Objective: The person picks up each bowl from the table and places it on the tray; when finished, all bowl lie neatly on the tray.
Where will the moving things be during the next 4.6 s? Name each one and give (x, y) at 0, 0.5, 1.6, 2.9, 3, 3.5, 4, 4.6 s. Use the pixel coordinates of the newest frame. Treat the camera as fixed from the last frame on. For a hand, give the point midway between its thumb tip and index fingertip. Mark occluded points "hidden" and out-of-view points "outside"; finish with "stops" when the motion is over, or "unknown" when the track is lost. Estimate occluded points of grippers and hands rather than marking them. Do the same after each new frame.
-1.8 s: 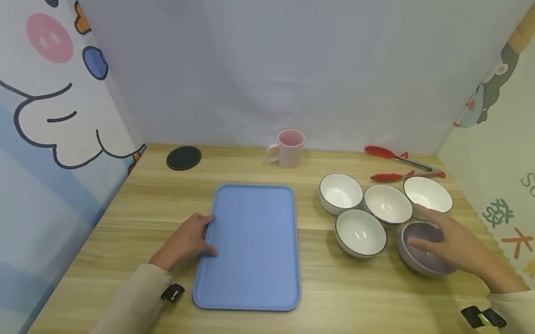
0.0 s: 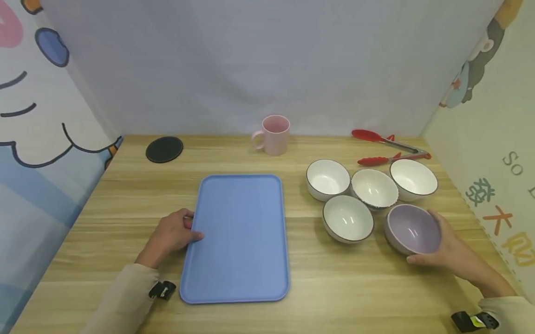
purple bowl: (413, 231) (420, 226) (284, 187) (220, 184) (215, 184) (211, 180) stops
right hand: (408, 228) (414, 223) (287, 185) (228, 185) (224, 185) (223, 177) (237, 173) (287, 167)

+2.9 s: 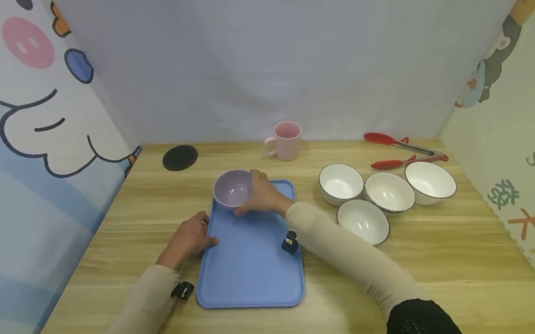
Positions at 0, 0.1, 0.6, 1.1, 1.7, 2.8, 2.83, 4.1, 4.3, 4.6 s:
white bowl with dark rim: (430, 183) (430, 183) (430, 183) (430, 183) (430, 183) (430, 183) (430, 183) (435, 181) (440, 174) (426, 165)
right hand: (241, 190) (238, 190) (236, 183) (250, 178) (299, 172) (430, 177) (431, 178) (417, 181) (423, 176) (414, 168)

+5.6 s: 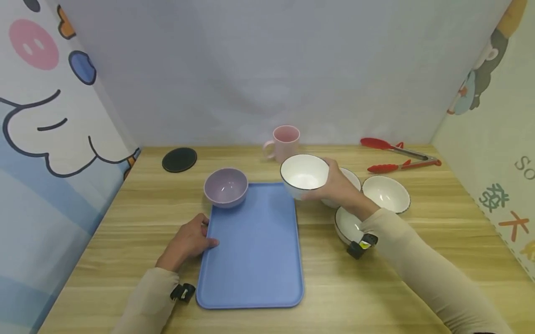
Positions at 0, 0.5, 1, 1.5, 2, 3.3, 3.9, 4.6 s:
white bowl with dark rim: (304, 176) (277, 187) (271, 188) stops
right hand: (305, 177) (280, 186) (274, 188) (278, 188) (283, 177) (372, 177) (382, 194) (377, 195)

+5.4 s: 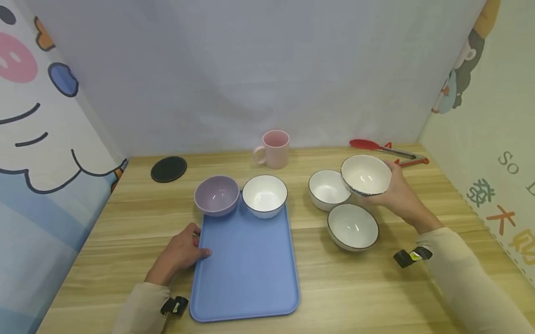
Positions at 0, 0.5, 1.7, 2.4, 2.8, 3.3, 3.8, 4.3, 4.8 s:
cream bowl with patterned rim: (366, 177) (333, 181) (260, 237) (244, 234) (239, 232) stops
right hand: (362, 178) (332, 183) (267, 232) (246, 237) (242, 236) (257, 229) (307, 210) (344, 212) (349, 222)

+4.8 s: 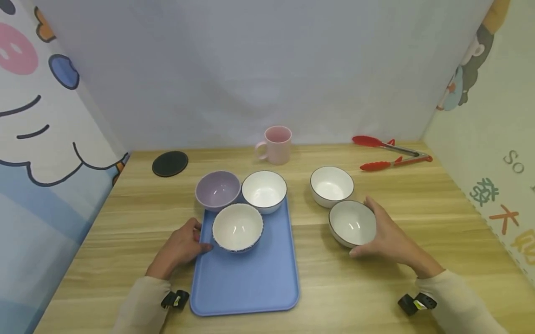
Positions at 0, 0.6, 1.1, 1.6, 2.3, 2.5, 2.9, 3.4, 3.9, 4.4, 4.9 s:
greyish white bowl with brown rim: (352, 225) (352, 224) (328, 230) (283, 257) (261, 277) (262, 277) (239, 283) (218, 281) stops
right hand: (350, 220) (348, 220) (325, 225) (285, 252) (267, 270) (270, 271) (249, 282) (225, 283) (246, 269) (282, 218) (314, 189)

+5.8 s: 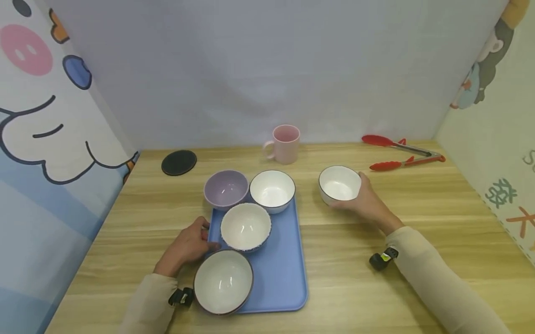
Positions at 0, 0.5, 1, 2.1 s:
white bowl with dark rim: (339, 186) (340, 185) (330, 198) (284, 264)
right hand: (336, 186) (335, 185) (326, 197) (289, 255)

